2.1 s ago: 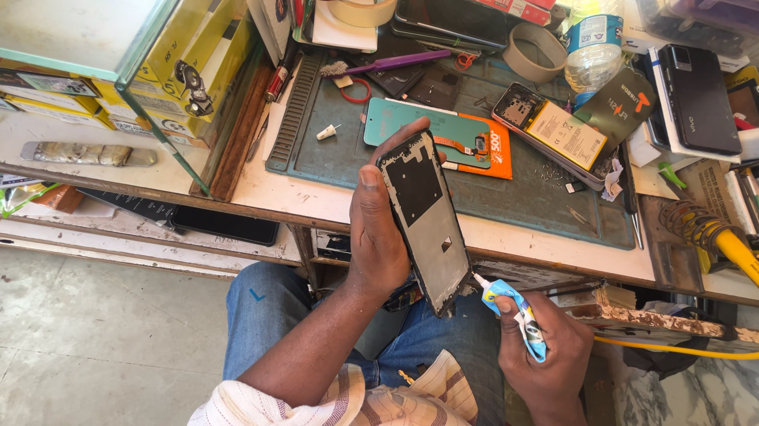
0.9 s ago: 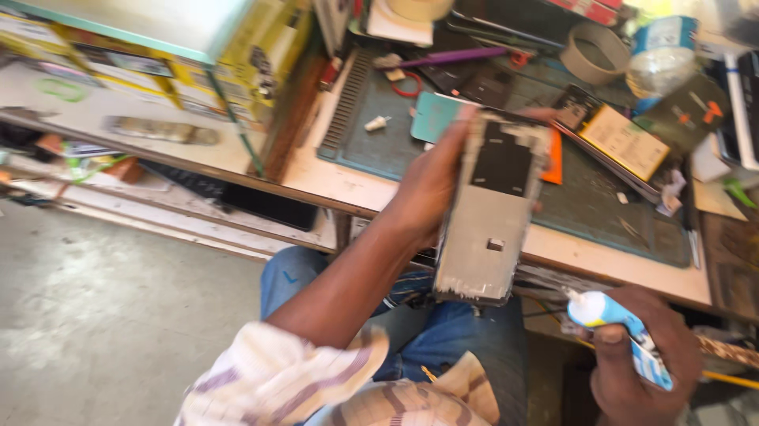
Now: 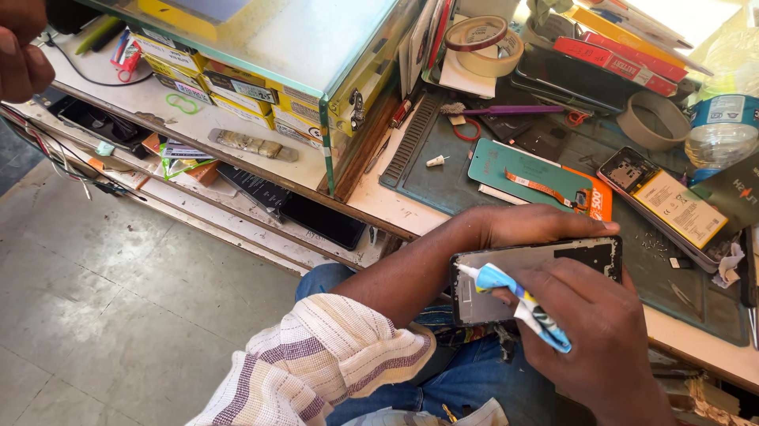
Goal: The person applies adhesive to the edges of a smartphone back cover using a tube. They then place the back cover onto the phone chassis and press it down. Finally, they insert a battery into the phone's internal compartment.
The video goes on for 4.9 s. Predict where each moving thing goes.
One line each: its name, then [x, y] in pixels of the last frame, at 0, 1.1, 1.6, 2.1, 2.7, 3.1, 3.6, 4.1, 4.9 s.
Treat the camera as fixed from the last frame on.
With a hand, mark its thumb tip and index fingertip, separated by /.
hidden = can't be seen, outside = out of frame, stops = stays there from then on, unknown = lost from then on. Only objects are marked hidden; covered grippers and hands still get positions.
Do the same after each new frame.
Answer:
blue and white glue tube: [523, 302] [525, 295] [523, 299] [525, 302] [524, 309] [523, 311] [523, 316] [524, 321] [524, 326]
left hand: [609, 230]/[596, 265] [608, 240]/[625, 242] [617, 232]/[607, 265] [619, 228]/[608, 267] [617, 228]/[605, 262] [617, 228]/[604, 266] [615, 227]/[602, 268] [617, 228]/[603, 267] [619, 228]/[609, 269]
right hand: [524, 313]/[522, 273] [521, 298]/[520, 266] [523, 308]/[520, 274] [527, 312]/[522, 283] [529, 324]/[518, 283] [525, 323]/[520, 286] [522, 326]/[515, 290] [526, 334]/[514, 291] [525, 346]/[513, 296]

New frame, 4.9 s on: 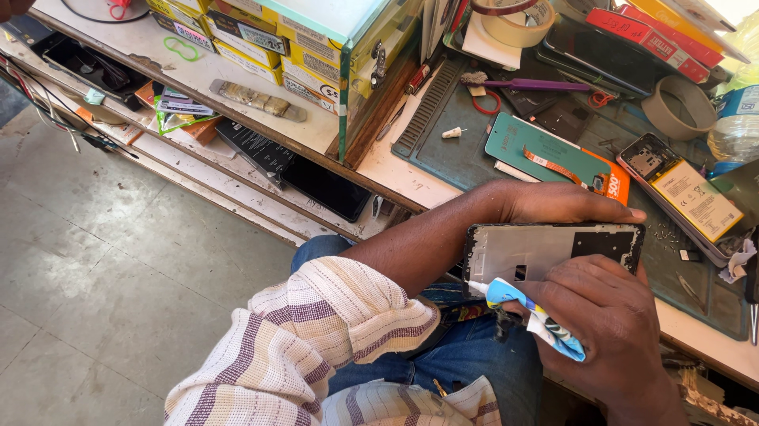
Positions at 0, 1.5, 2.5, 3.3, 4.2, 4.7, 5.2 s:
black and silver phone frame: [554, 253] [555, 255] [550, 243] [530, 224] [532, 233] [582, 255] [576, 250]
blue and white glue tube: [535, 312] [536, 323] outside [693, 366] [669, 295] [661, 272] [644, 266]
left hand: [642, 216]/[624, 259] [631, 217]/[644, 227] [608, 151]/[657, 210] [511, 122]/[581, 131] [504, 128]/[577, 137] [566, 189]/[599, 169] [565, 186]/[588, 149]
right hand: [533, 333]/[526, 281] [544, 351]/[518, 291] outside [673, 344]/[670, 339] [648, 278]/[661, 277] [637, 253]/[626, 260] [617, 247]/[621, 260]

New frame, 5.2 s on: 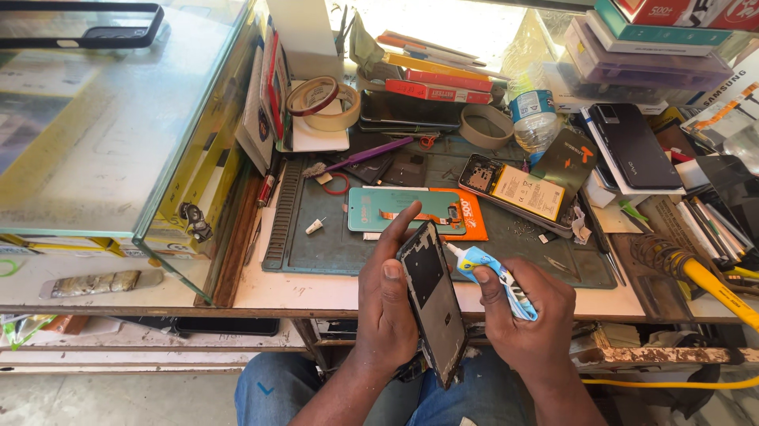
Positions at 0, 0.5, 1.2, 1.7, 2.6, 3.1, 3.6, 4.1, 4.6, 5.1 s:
black and silver phone frame: [432, 303] [430, 301] [427, 299] [422, 299] [420, 297] [420, 293] [419, 291] [416, 287] [416, 287] [397, 274]
blue and white glue tube: [503, 276] [497, 279] [498, 282] [496, 287] [495, 296] [496, 300] [498, 305] [502, 316] [502, 321] [573, 337]
left hand: [389, 263]/[411, 208] [388, 260]/[409, 205] [382, 255]/[405, 203] [375, 252]/[402, 201] [371, 247]/[398, 197] [370, 245]/[397, 196] [365, 241]/[394, 194] [361, 244]/[389, 193] [363, 244]/[389, 192] [317, 215]/[369, 181]
right hand: [476, 270]/[487, 276] [475, 270]/[488, 274] [475, 275]/[490, 279] [473, 279]/[486, 283] [475, 291]/[488, 280] [474, 297]/[487, 280] [477, 303]/[491, 284] [483, 313]/[496, 295] [481, 317]/[496, 298] [556, 326]/[550, 316]

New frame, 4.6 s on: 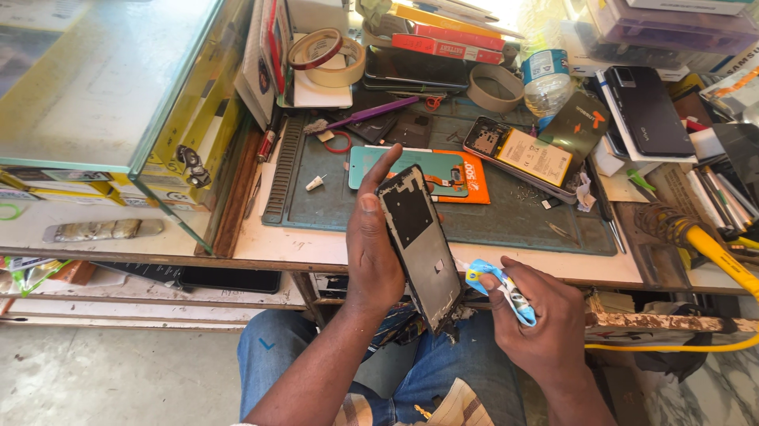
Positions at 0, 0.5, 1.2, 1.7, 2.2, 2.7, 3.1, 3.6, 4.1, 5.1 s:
black and silver phone frame: [419, 246] [399, 236] [395, 236] [395, 239] [394, 240] [391, 245] [386, 260] [388, 251] [373, 272] [411, 359]
blue and white glue tube: [504, 285] [575, 303] [514, 274] [531, 238] [530, 245] [520, 247] [518, 249] [513, 248] [513, 247] [516, 253]
left hand: [364, 200]/[393, 149] [318, 171]/[373, 139] [323, 168]/[385, 146] [326, 167]/[390, 147] [325, 167]/[391, 150] [326, 167]/[398, 149] [334, 170]/[400, 144] [330, 168]/[392, 143] [320, 176]/[389, 139] [374, 277]/[439, 273]
right hand: [483, 281]/[499, 263] [559, 292]/[553, 283] [493, 278]/[491, 260] [512, 239]/[511, 221] [510, 241]/[511, 236] [502, 245]/[508, 234] [498, 248]/[507, 237] [494, 246]/[503, 237] [494, 245]/[509, 234] [502, 266]/[505, 244]

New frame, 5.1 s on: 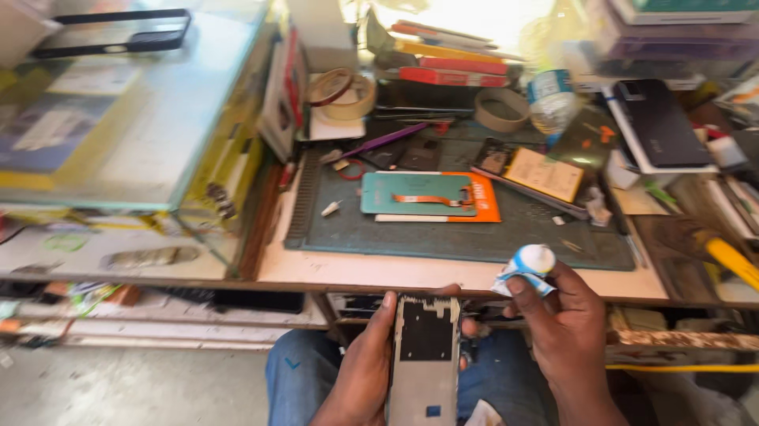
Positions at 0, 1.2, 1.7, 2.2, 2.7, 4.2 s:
black and silver phone frame: [425, 373] [388, 354] [413, 373] [426, 377] [427, 373] [442, 360]
blue and white glue tube: [528, 270] [370, 310] [402, 303] [416, 313] [414, 312] [407, 300]
small white glue cap: [331, 208] hidden [471, 292] [472, 308] [472, 308] hidden
left hand: [387, 294]/[451, 291] [380, 328]/[384, 285] [398, 335]/[407, 275] [426, 341]/[427, 289] [425, 336]/[427, 289] [458, 377]/[409, 269]
right hand: [514, 283]/[517, 261] [334, 215]/[310, 203] [469, 299]/[475, 279] [474, 320]/[476, 300] [474, 320]/[475, 301] [457, 293]/[469, 315]

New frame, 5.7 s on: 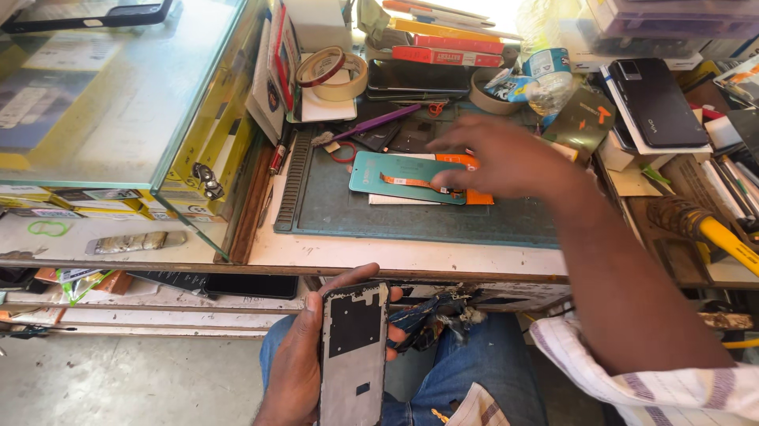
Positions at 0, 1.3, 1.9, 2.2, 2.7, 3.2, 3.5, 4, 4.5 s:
black and silver phone frame: [353, 360] [348, 346] [328, 316] [347, 248] [385, 218] [388, 223] [386, 226] [408, 237] [408, 245]
teal screen panel with flex cable: [408, 179] [423, 160] [490, 80] [535, 124] [573, 168] [487, 260] [462, 257] [440, 248] [439, 251]
left hand: [305, 289]/[369, 269] [294, 270]/[360, 250] [266, 237]/[338, 213] [283, 170]/[353, 153] [321, 156]/[361, 120] [330, 191]/[359, 127] [335, 195]/[356, 125] [380, 206]/[361, 134] [405, 206]/[361, 123]
right hand: [436, 188]/[432, 144] [436, 166]/[433, 131] [498, 93]/[465, 84] [577, 100]/[510, 94] [577, 195]/[544, 144] [483, 291]/[479, 209] [465, 307]/[465, 222] [448, 284]/[444, 209] [454, 290]/[450, 214]

